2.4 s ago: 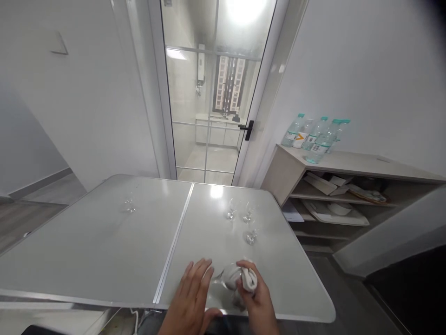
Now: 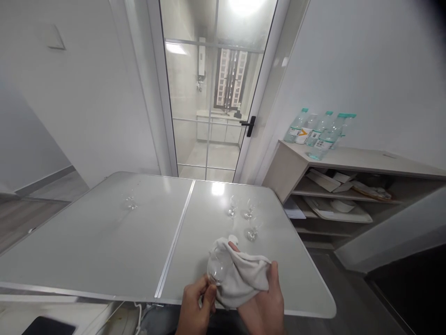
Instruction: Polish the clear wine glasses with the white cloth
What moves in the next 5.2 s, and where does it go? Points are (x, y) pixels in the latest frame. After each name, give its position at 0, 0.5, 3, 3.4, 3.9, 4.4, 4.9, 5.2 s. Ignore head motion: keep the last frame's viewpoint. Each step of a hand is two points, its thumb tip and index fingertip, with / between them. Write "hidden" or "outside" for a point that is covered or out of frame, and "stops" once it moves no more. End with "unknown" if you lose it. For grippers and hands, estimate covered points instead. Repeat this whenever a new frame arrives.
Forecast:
clear wine glass: (219, 268) (230, 295) (223, 267) (220, 274) (208, 280) (208, 285) (213, 287) (208, 278)
white cloth: (244, 274) (227, 274) (197, 289) (215, 306) (217, 294) (223, 297) (215, 319) (214, 305)
left hand: (216, 284)/(215, 302) (217, 308)/(217, 323) (212, 300)/(215, 283) (202, 282)/(207, 258) (212, 291)/(210, 264) (213, 294)/(211, 268) (215, 294)/(216, 271) (210, 281)/(205, 257)
right hand: (270, 261)/(229, 251) (246, 282)/(228, 266) (209, 279)/(211, 269) (211, 291)/(212, 275) (200, 296)/(201, 292) (242, 279)/(210, 286) (222, 310)/(203, 301) (210, 293)/(206, 281)

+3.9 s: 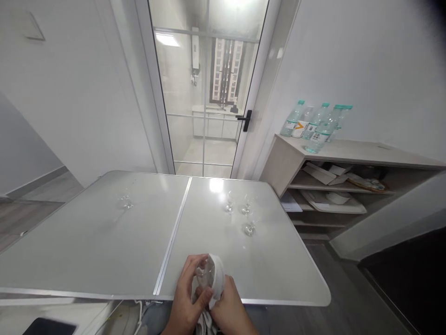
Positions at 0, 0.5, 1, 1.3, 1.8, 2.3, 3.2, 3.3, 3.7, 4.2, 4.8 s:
clear wine glass: (206, 275) (205, 281) (211, 283) (205, 274) (200, 260) (199, 262) (223, 307) (220, 297) (224, 268) (226, 282) (228, 302)
white cloth: (215, 288) (220, 292) (213, 313) (212, 300) (206, 287) (211, 279) (218, 268) (219, 267) (217, 298) (225, 312) (235, 283)
left hand: (210, 287)/(208, 260) (210, 290)/(208, 264) (212, 290)/(214, 266) (208, 277)/(202, 254) (204, 262)/(199, 242) (202, 263)/(197, 243) (229, 330)/(223, 281) (225, 316)/(222, 276) (207, 280)/(212, 275) (219, 319)/(213, 333) (218, 300)/(198, 321)
right hand: (198, 292)/(199, 288) (239, 274)/(208, 282) (220, 304)/(201, 296) (208, 289)/(204, 277) (204, 276)/(199, 268) unknown

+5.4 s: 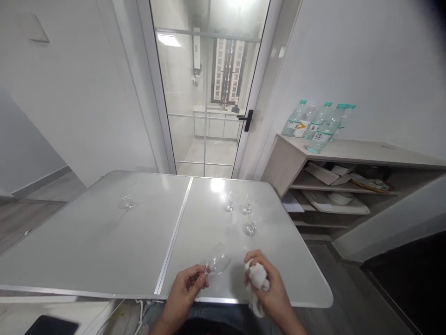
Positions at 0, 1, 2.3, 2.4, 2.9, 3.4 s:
clear wine glass: (217, 262) (228, 254) (233, 220) stops
clear wine glass: (127, 200) (127, 200) (127, 200) (127, 200) (127, 200) (136, 193)
white cloth: (256, 281) (256, 288) (243, 251) (245, 258) (252, 281) (251, 280)
left hand: (207, 272)/(209, 279) (227, 261)/(231, 258) (168, 224)/(166, 220) (162, 221)/(159, 216) (144, 194)/(111, 197) (148, 191)/(131, 188)
right hand: (252, 280)/(249, 274) (238, 298)/(222, 268) (239, 260)/(232, 233) (243, 268)/(234, 240) (263, 295)/(248, 263) (250, 273)/(248, 256)

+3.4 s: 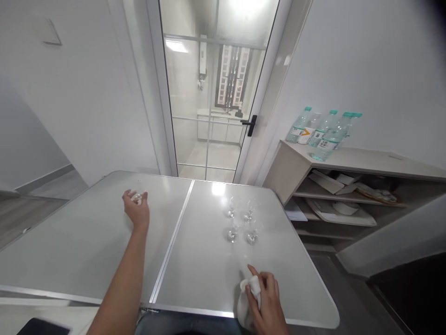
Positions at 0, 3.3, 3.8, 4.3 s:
clear wine glass: (136, 195) (216, 314) (220, 311) (230, 295)
white cloth: (251, 293) (224, 304) (230, 300) (241, 293)
left hand: (148, 194)/(131, 190) (198, 311)/(193, 314) (199, 308)/(196, 317) (214, 307)/(207, 311)
right hand: (250, 286)/(248, 267) (223, 303)/(221, 282) (230, 306)/(228, 277) (240, 298)/(243, 269)

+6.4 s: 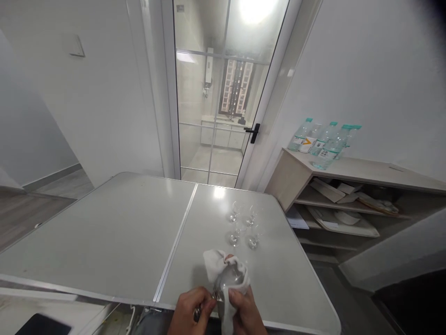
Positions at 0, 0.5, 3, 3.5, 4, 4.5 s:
clear wine glass: (229, 279) (228, 278) (210, 296) (208, 301) (207, 307) (206, 314)
white cloth: (220, 270) (213, 272) (219, 282) (206, 289) (217, 290) (224, 287)
left hand: (217, 301)/(209, 317) (217, 301)/(215, 309) (227, 330)/(231, 320) unknown
right hand: (231, 292)/(224, 262) (226, 296)/(218, 272) (214, 286)/(210, 287) (219, 302)/(214, 300) (214, 291)/(216, 287) (212, 291)/(219, 296)

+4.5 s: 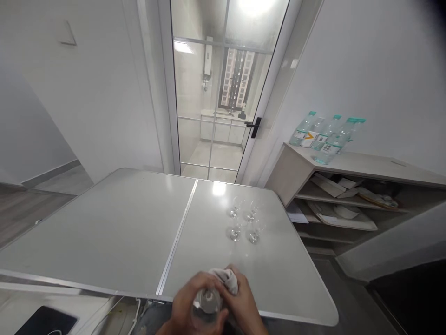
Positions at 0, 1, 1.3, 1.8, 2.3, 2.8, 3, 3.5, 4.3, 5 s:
clear wine glass: (208, 305) (244, 265) (258, 255) (262, 255) stops
white cloth: (225, 279) (240, 297) (252, 279) (259, 280) (265, 302) (259, 310) (260, 311) (237, 291) (286, 279) (278, 274)
left hand: (220, 306)/(216, 286) (247, 283)/(239, 246) (206, 261)/(206, 258) (203, 260)/(202, 258) (202, 260)/(201, 258) (202, 259)/(202, 258) (202, 259)/(202, 258) (225, 301)/(221, 260) (245, 214)/(262, 214) (244, 218)/(265, 226)
right hand: (213, 283)/(220, 287) (242, 289)/(236, 261) (255, 280)/(248, 256) (261, 278)/(256, 256) (265, 303)/(259, 300) (257, 307)/(254, 308) (260, 307)/(254, 304) (237, 283)/(235, 284) (282, 274)/(280, 262) (275, 270)/(283, 251)

